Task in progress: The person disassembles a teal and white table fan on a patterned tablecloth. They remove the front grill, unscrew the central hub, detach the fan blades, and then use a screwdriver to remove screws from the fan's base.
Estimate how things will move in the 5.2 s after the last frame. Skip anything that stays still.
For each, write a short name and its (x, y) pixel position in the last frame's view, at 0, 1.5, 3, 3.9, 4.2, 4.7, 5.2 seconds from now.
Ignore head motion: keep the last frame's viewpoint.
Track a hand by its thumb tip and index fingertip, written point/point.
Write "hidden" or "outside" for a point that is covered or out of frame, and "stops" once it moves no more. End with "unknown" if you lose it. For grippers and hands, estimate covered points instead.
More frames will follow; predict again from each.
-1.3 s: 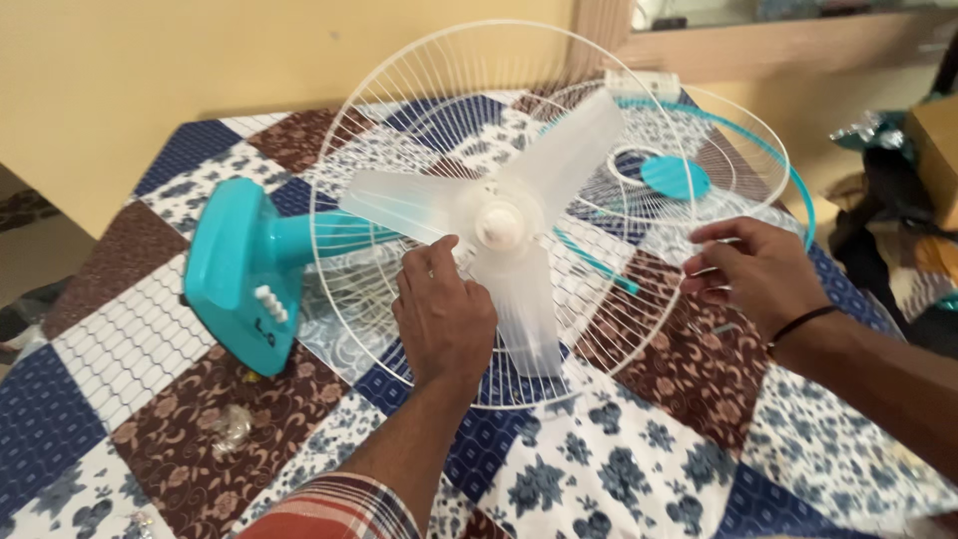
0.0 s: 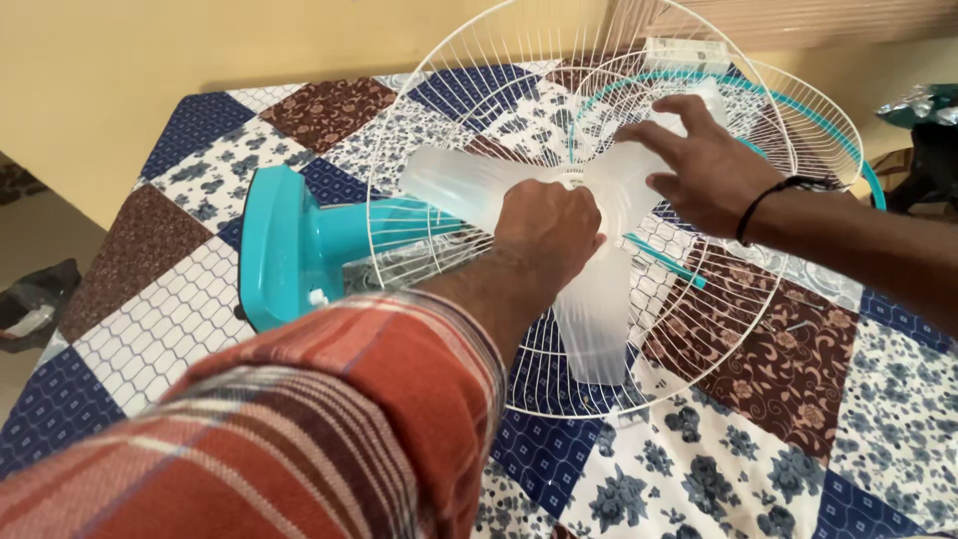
round white hub cap: (573, 187) hidden hidden (593, 209) (585, 211) (586, 209) (601, 211)
left hand: (603, 242)/(565, 225) (617, 224)/(565, 243) (616, 208)/(568, 237) (627, 207)/(570, 231) (617, 202)/(560, 234) (558, 201)/(634, 225) (594, 185)/(603, 245)
right hand: (650, 183)/(624, 141) (662, 170)/(654, 147) (669, 175)/(675, 167) (670, 212)/(679, 201) (669, 218)/(685, 216) (675, 210)/(685, 204) (673, 214)/(683, 207)

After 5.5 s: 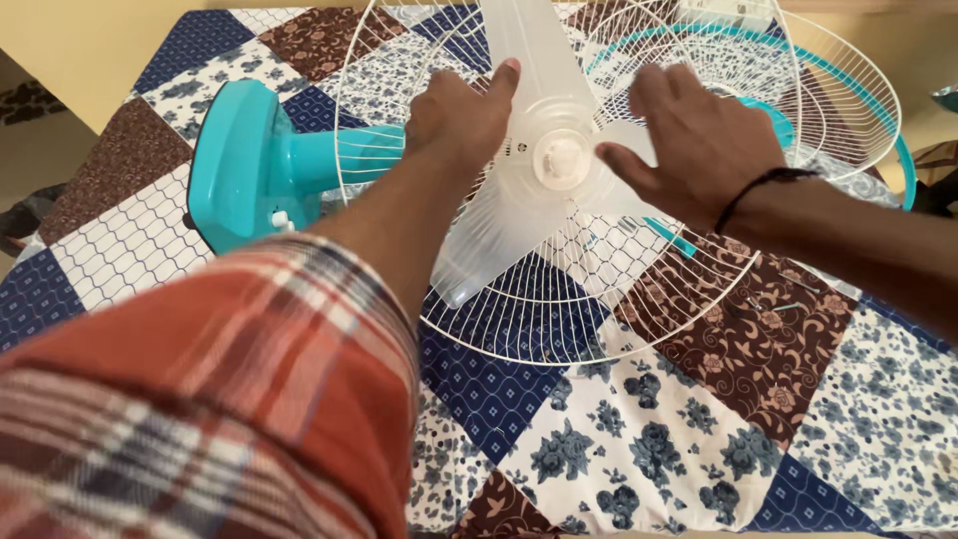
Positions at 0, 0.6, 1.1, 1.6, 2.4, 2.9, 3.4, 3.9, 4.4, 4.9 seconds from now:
translucent three-blade fan propeller: (557, 157) (560, 150) (566, 151) (571, 153) (577, 151) (563, 148) (567, 146) (565, 152) (565, 155) (556, 154)
round white hub cap: (561, 163) (564, 156) (569, 157) (579, 160) (583, 157) (570, 155) (573, 149) (571, 159) stops
left hand: (518, 60)/(470, 99) (527, 102)/(526, 136) (532, 104)/(526, 154) (530, 109)/(506, 152) (517, 146)/(498, 179) (517, 147)/(512, 187) (512, 148)/(511, 192) (516, 158)/(506, 199) (520, 160)/(526, 68) (518, 174)/(511, 99)
right hand: (603, 152)/(649, 109) (559, 170)/(619, 163) (552, 167)/(615, 204) (564, 154)/(614, 207) (565, 173)/(619, 126) (569, 182)/(613, 148) (558, 152)/(613, 191) (570, 138)/(619, 196) (574, 196)/(614, 157) (560, 178)/(624, 183)

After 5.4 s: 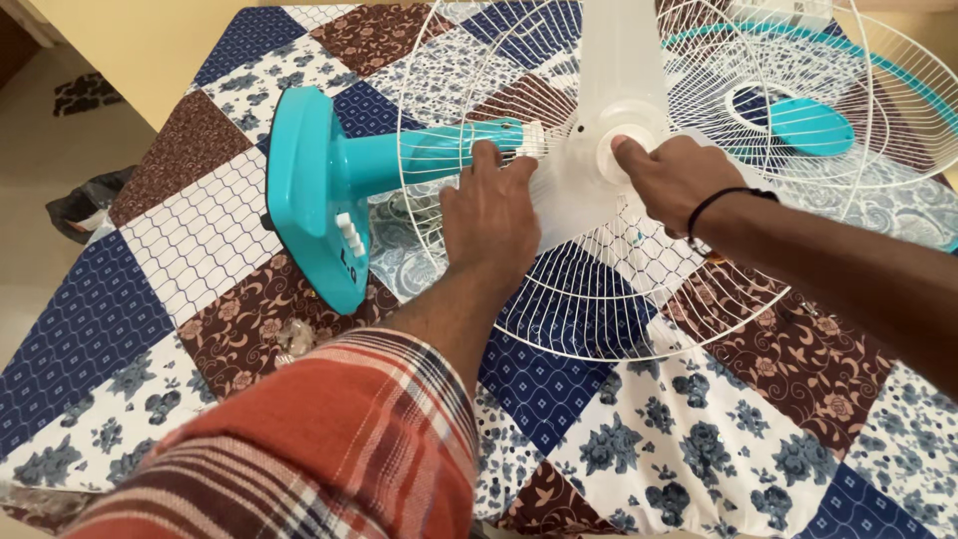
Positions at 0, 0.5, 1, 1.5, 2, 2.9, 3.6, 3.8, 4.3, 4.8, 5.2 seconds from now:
left hand: (518, 197)/(528, 161) (566, 181)/(549, 135) (572, 185)/(560, 139) (548, 170)/(540, 133) (575, 121)/(572, 127) (578, 146)/(566, 147) (575, 153)/(562, 150) (577, 153)/(564, 144) (575, 155)/(560, 149) stops
right hand: (617, 139)/(648, 208) (639, 183)/(613, 153) (608, 163)/(645, 155) (646, 153)/(651, 119) (626, 178)/(610, 156) (672, 190)/(604, 173) (611, 158)/(644, 148) (628, 158)/(659, 137) (674, 188)/(604, 177) (619, 169)/(629, 138) (664, 165)/(667, 125)

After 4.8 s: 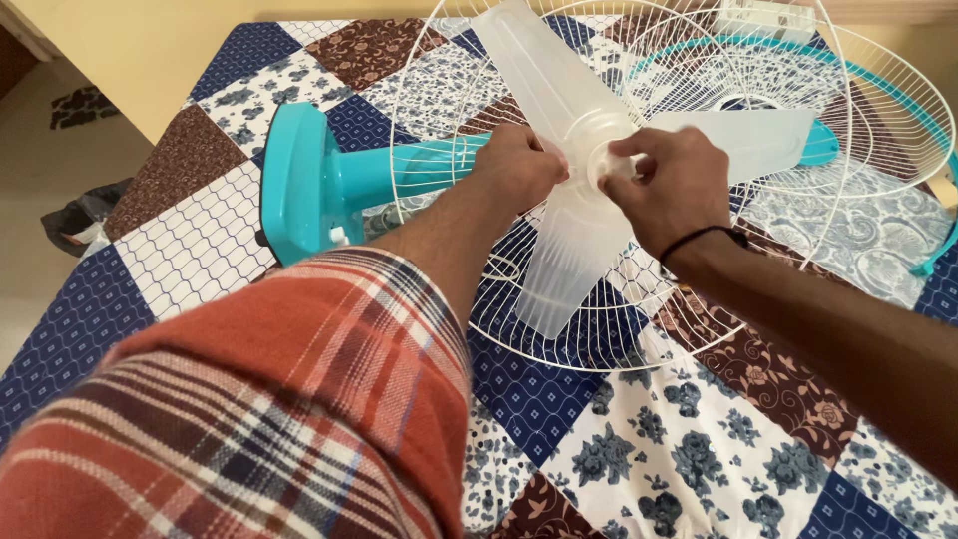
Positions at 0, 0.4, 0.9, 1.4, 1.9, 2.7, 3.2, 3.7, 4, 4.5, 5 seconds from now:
left hand: (563, 172)/(549, 165) (561, 175)/(546, 165) (554, 149)/(530, 142) (549, 171)/(519, 164) (544, 185)/(512, 192) (550, 186)/(523, 193) (544, 183)/(523, 207) (544, 186)/(521, 202) (544, 187)/(522, 205) stops
right hand: (608, 184)/(617, 154) (652, 179)/(653, 141) (661, 203)/(604, 195) (607, 188)/(609, 166) (645, 170)/(630, 130) (611, 189)/(605, 169) (656, 172)/(667, 126) (656, 198)/(593, 187) (612, 192)/(601, 165) (629, 168)/(658, 154) (654, 197)/(583, 181)

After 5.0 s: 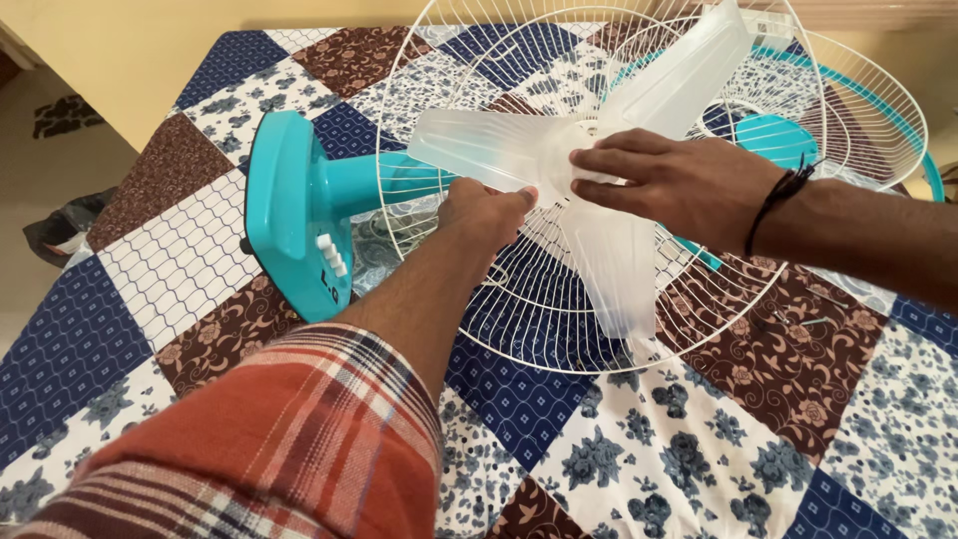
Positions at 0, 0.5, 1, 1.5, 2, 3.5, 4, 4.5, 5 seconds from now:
round white hub cap: (593, 172) (597, 169) (596, 177) (596, 171) (600, 179) (783, 144) (932, 199) outside (901, 282)
left hand: (533, 195)/(511, 210) (534, 194)/(511, 204) (536, 193)/(511, 206) (534, 193)/(510, 203) (532, 197)/(506, 211) (765, 147)/(735, 163) (901, 205)/(867, 211) (911, 210)/(903, 217) (895, 235)/(859, 228)
right hand: (642, 197)/(572, 183) (584, 176)/(627, 172) (643, 185)/(574, 154) (613, 193)/(595, 154) (602, 174)/(617, 185) (862, 191)/(882, 144) (936, 258)/(926, 236) outside (918, 284)/(901, 291)

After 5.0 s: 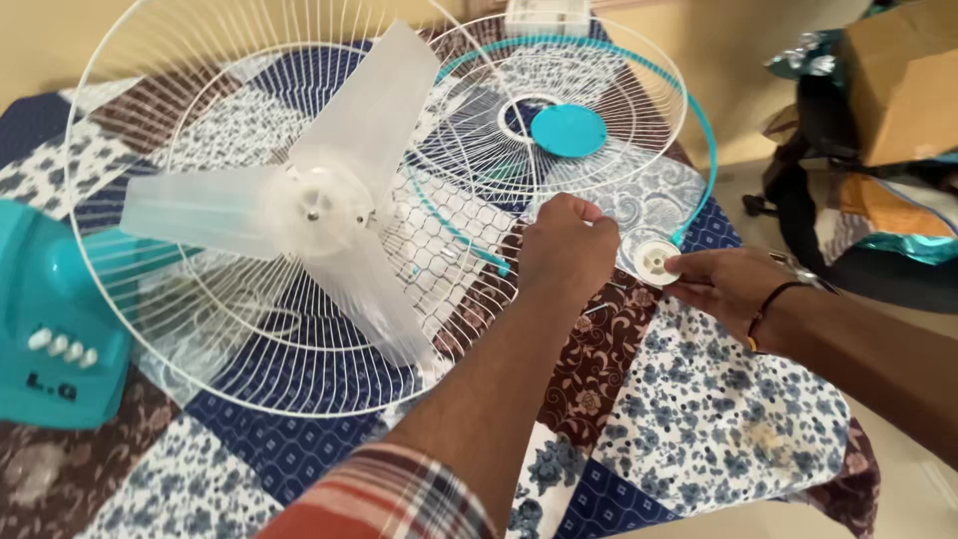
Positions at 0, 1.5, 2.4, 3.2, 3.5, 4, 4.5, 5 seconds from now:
translucent three-blade fan propeller: (322, 207) (322, 207) (322, 207) (322, 207) (322, 207) (321, 210) (368, 201) (380, 198)
round white hub cap: (656, 260) (635, 246) stops
left hand: (606, 227)/(591, 222) (461, 172)/(460, 172) (476, 303)/(473, 292) (419, 277)/(417, 243) (313, 263)/(300, 228) (273, 232)/(252, 184) (312, 226)/(292, 181) (319, 217)/(297, 170)
right hand: (675, 259)/(668, 266) (580, 191)/(568, 184) (669, 309)/(660, 301) (617, 269)/(604, 256) (489, 220)/(481, 210) (384, 232)/(385, 224) (381, 216)/(396, 214) (380, 209)/(390, 219)

